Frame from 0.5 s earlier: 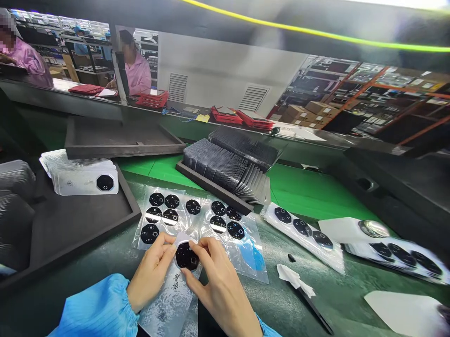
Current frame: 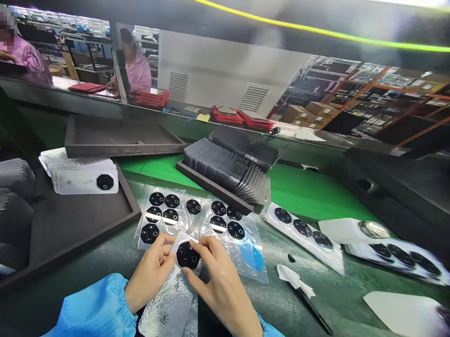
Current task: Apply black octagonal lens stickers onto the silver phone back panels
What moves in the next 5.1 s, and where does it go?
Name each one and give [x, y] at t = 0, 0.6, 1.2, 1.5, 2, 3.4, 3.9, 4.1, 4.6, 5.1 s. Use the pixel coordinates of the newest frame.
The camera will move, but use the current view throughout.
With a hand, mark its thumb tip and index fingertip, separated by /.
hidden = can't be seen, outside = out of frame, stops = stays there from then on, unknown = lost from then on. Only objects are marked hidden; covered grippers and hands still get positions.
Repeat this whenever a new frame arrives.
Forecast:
left hand: [181, 250]/[182, 244] [183, 251]/[182, 246] [183, 249]/[183, 243] [183, 249]/[183, 244] [182, 248]/[181, 246] [180, 248]/[181, 246] [179, 246]/[180, 248] [176, 243]/[176, 251] [175, 243]/[177, 250] [180, 248]/[178, 248]

